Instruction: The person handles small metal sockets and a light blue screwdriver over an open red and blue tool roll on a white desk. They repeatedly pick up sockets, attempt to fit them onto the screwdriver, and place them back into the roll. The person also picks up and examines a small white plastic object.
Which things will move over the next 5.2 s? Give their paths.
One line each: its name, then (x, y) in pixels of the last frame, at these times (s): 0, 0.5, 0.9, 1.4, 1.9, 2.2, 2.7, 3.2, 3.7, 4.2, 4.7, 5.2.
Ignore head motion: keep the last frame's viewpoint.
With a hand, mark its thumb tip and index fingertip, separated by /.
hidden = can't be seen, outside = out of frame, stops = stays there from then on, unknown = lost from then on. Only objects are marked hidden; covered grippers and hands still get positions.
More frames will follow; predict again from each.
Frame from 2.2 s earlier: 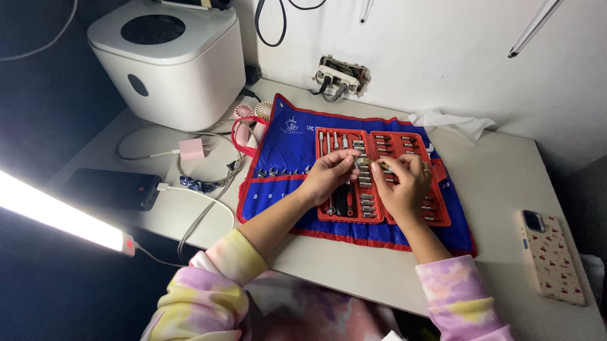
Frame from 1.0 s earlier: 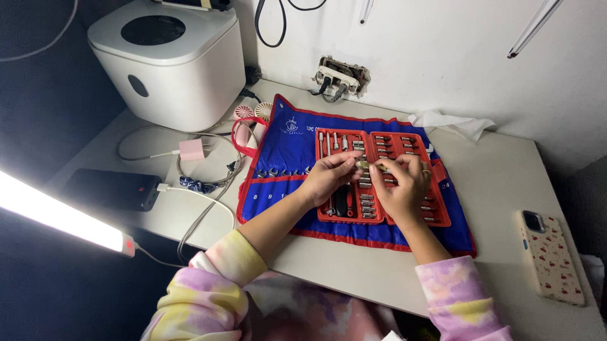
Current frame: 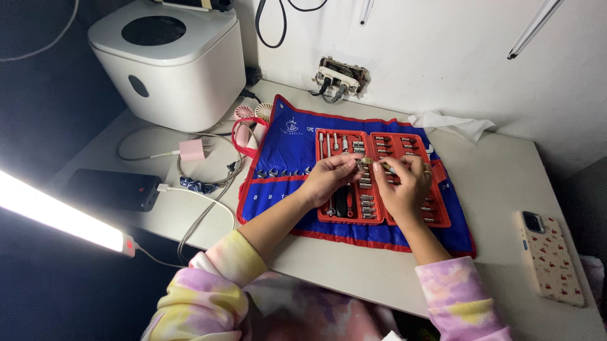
left hand: (351, 162)/(362, 157) (354, 164)/(363, 158) (358, 173)/(364, 160) (357, 173)/(364, 154) (357, 176)/(365, 156) (356, 175)/(366, 152) (355, 173)/(363, 151) (355, 174)/(363, 152) (354, 172)/(361, 151) (355, 174)/(362, 151) (354, 171)/(361, 150) (353, 168)/(359, 149)

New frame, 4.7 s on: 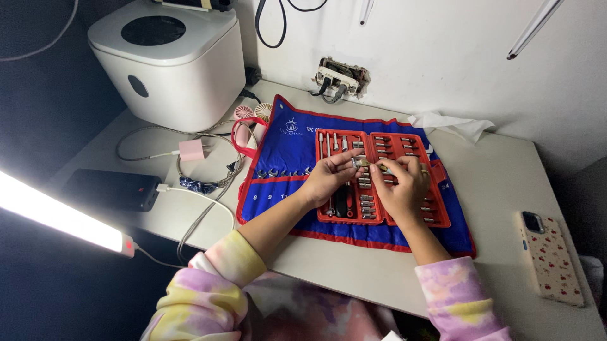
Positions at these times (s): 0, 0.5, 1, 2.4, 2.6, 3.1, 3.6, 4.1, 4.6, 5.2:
left hand: (354, 171)/(361, 151) (353, 168)/(359, 149) (350, 162)/(359, 152) (354, 168)/(361, 152) (354, 167)/(362, 155) (356, 170)/(364, 156) (356, 172)/(363, 156) (354, 169)/(361, 158) (357, 173)/(358, 164) (354, 172)/(354, 163)

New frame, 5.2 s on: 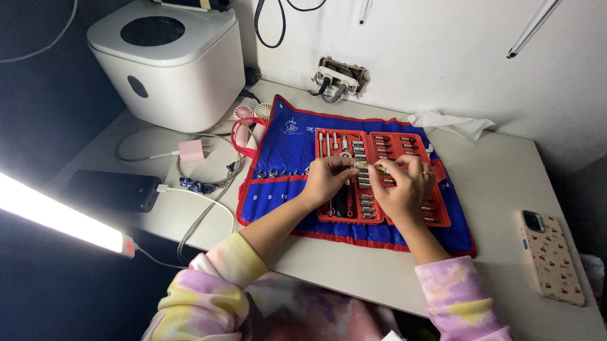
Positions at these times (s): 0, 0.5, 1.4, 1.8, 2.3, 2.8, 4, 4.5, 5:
left hand: (355, 171)/(355, 162) (355, 172)/(356, 164) (346, 155)/(355, 149) (346, 154)/(353, 155) (345, 155)/(349, 158) (347, 157)/(353, 160) stops

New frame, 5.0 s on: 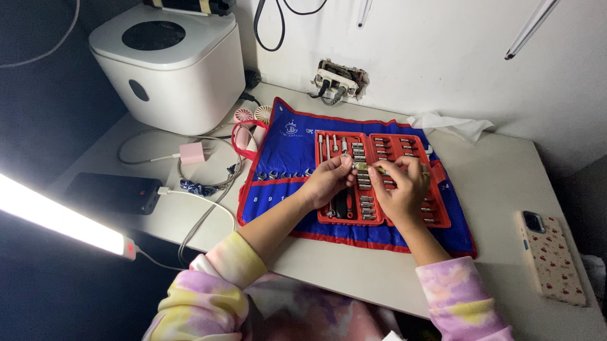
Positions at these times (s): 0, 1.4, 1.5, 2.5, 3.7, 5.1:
small brush with light blue handle: (380, 170) (391, 165) (390, 164) (386, 167) (414, 163) (412, 167)
small chrome socket: (354, 165) (354, 164) (355, 164) (359, 161) (387, 162) (389, 165)
left hand: (349, 159)/(353, 166) (348, 159)/(357, 163) (347, 160)/(356, 160) (356, 176)/(360, 151) (354, 188)/(370, 171) (364, 189)/(365, 180)
right hand: (370, 170)/(377, 165) (381, 165)/(387, 162) (381, 165)/(386, 161) (376, 167)/(384, 163) (397, 162)/(396, 161) (397, 163)/(397, 164)

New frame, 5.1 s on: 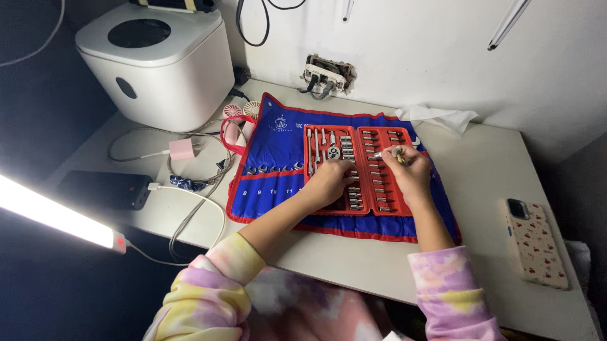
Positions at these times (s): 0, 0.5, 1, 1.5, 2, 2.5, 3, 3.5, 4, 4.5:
small brush with light blue handle: (400, 156) (376, 182) (367, 191) (362, 196) (359, 199) (361, 197) (389, 165) (369, 161) stops
small chrome socket: (377, 155) (355, 182) (350, 184) (348, 183) (349, 184) stops
small chrome socket: (353, 177) (335, 145) (340, 147) (342, 150) (343, 151) (343, 152) (341, 148) (340, 149) (341, 156) (342, 157)
left hand: (354, 180)/(355, 171) (333, 147)/(338, 139) (338, 150)/(343, 142) (340, 154)/(344, 147) (340, 156)/(345, 147) (340, 155)/(345, 148) (337, 152)/(346, 147) (336, 151)/(345, 143) (335, 151)/(341, 152) (337, 152)/(339, 155)
right hand: (385, 153)/(385, 154) (358, 184)/(358, 177) (355, 188)/(355, 181) (365, 186)/(354, 182) (366, 187)/(351, 182) (365, 188)/(351, 181) (370, 159)/(368, 155) (358, 160)/(366, 159) stops

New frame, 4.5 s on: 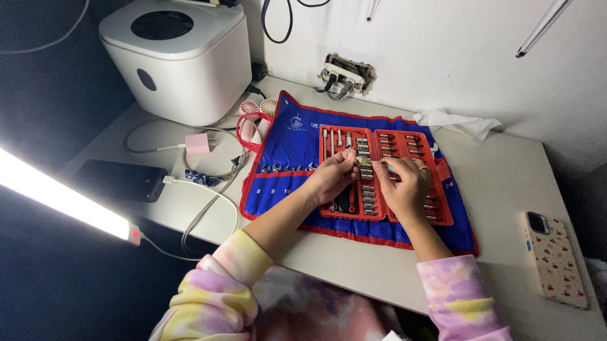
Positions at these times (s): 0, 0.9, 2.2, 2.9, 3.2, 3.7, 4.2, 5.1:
left hand: (352, 155)/(355, 157) (351, 153)/(354, 157) (353, 156)/(363, 147) stops

